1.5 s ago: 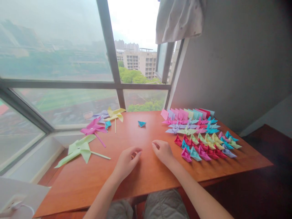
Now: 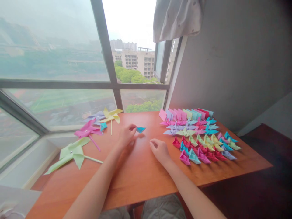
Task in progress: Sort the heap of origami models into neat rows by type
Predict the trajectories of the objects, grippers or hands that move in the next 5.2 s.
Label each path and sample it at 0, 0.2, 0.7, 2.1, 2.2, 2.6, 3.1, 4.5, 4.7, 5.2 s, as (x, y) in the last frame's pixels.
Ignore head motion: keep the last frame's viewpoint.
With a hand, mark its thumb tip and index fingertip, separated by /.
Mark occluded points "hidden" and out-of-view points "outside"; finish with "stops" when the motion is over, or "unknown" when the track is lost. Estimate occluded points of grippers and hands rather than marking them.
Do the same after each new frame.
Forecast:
blue origami boat: (141, 130) (143, 137) (140, 151) (238, 154) stops
blue origami boat: (104, 127) (104, 127) (104, 127) (104, 127) (104, 127) (104, 127) (104, 127) (150, 152) (155, 160) (152, 163)
left hand: (136, 129)/(138, 128) (138, 136)/(140, 135) (134, 150)/(136, 149) (132, 156)/(133, 155) (132, 157)/(133, 155) (132, 156)/(134, 155) (118, 143)/(120, 142) (143, 159)/(152, 155) (145, 168)/(157, 166) (145, 168)/(155, 166)
right hand: (151, 143)/(148, 144) (152, 141)/(151, 138) (148, 148)/(146, 149) (245, 159)/(245, 159) (244, 158)/(244, 159) (241, 155)/(240, 153) (166, 158)/(163, 159) (161, 156)/(159, 152) (161, 156)/(158, 152) (159, 160)/(157, 162)

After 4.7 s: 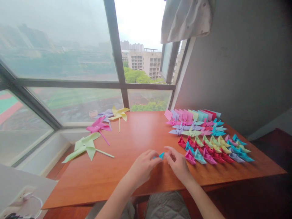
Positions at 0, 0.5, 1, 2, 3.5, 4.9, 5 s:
blue origami boat: (161, 156) (158, 159) (157, 158) (194, 143) (254, 156) (254, 159) (254, 159)
left hand: (151, 164)/(163, 162) (151, 164)/(161, 162) (151, 160)/(157, 155) (145, 152)/(147, 147) (145, 153)/(147, 148) (127, 154)/(129, 152) (117, 157)/(119, 155)
right hand: (166, 153)/(164, 150) (165, 157)/(162, 158) (164, 158)/(161, 159) (204, 150)/(201, 148) (265, 159)/(264, 156) (148, 152)/(146, 154) (139, 154)/(138, 155)

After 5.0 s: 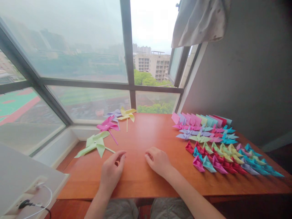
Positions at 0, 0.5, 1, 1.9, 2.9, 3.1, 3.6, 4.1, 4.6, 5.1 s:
light green paper pinwheel: (96, 143) (96, 143) (104, 139) (111, 138) (147, 139) (149, 140) (150, 139) (149, 139) (141, 123) (150, 119)
left hand: (126, 156)/(127, 154) (114, 161)/(114, 161) (116, 157)/(115, 155) (122, 159)/(119, 156) (150, 170)/(150, 163) (152, 170)/(153, 162) (154, 169)/(154, 162) (153, 167)/(153, 162) (149, 144)/(148, 141) (157, 137)/(155, 136)
right hand: (147, 155)/(145, 156) (117, 156)/(119, 155) (116, 159)/(118, 162) (121, 134)/(123, 130) (150, 140)/(146, 137) (151, 140)/(149, 137) (152, 139)/(150, 138) (151, 137)/(150, 136) (154, 150)/(154, 150) (156, 143)/(156, 145)

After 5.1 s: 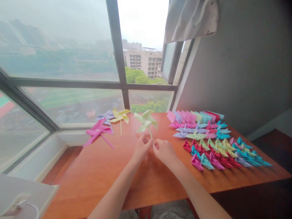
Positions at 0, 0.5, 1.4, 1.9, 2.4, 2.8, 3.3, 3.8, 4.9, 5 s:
light green paper pinwheel: (146, 120) (162, 112) (162, 117) (164, 116) stops
yellow paper pinwheel: (120, 116) (120, 116) (120, 116) (120, 116) (121, 116) (129, 117) (149, 123) (161, 136) (155, 126) (156, 125)
left hand: (154, 140)/(152, 138) (152, 144)/(153, 141) (148, 142)/(150, 140) (121, 130)/(121, 131) (125, 127)/(122, 126) (126, 130)/(125, 132) (143, 148)/(143, 152) (152, 166)/(152, 171) (161, 148)/(160, 151) (163, 149)/(162, 151)
right hand: (153, 145)/(154, 148) (165, 129)/(165, 129) (164, 131)/(166, 131) (153, 151)/(154, 153) (153, 151)/(154, 153) (153, 151)/(153, 153) (164, 130)/(161, 132) (161, 133)/(160, 132) (163, 156)/(163, 160) (165, 155)/(165, 160)

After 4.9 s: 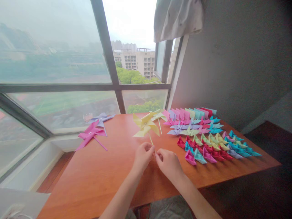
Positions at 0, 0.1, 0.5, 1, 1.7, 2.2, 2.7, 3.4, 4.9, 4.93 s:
yellow paper pinwheel: (146, 125) (147, 124) (158, 122) (157, 121) (157, 124) (157, 124) (157, 121) stops
magenta paper pinwheel: (91, 133) (91, 133) (91, 133) (91, 133) (91, 133) (92, 133) (93, 132) (150, 137) (159, 132) (159, 132)
left hand: (155, 147)/(154, 150) (157, 147)/(156, 150) (156, 151)/(156, 153) (154, 152)/(155, 153) (151, 152)/(152, 152) (107, 142)/(107, 145) (101, 145)/(99, 149) (146, 163)/(146, 166) (163, 153)/(164, 153) (163, 153)/(164, 153)
right hand: (157, 154)/(157, 159) (159, 154)/(159, 158) (167, 147)/(168, 151) (165, 144)/(166, 147) (166, 146)/(167, 148) (164, 145)/(166, 149) (160, 148)/(162, 152) (153, 135)/(152, 135) (168, 166)/(164, 163) (169, 166)/(165, 162)

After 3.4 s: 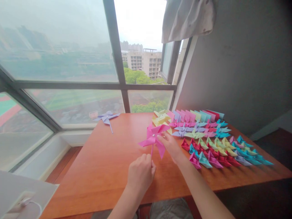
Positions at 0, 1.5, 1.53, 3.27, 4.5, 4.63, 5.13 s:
magenta paper pinwheel: (155, 136) (164, 132) (164, 132) (167, 132) stops
lavender paper pinwheel: (108, 117) (108, 117) (108, 117) (111, 116) (160, 140) (161, 139) (163, 139)
left hand: (149, 162)/(150, 165) (167, 154)/(167, 153) (167, 154)/(167, 153) (114, 128)/(114, 131) (148, 177)/(148, 184) (149, 178)/(149, 185) (154, 181)/(155, 186)
right hand: (157, 135)/(156, 135) (172, 167)/(168, 163) (172, 166)/(168, 163) (171, 160)/(168, 156) (162, 142)/(160, 140) unknown

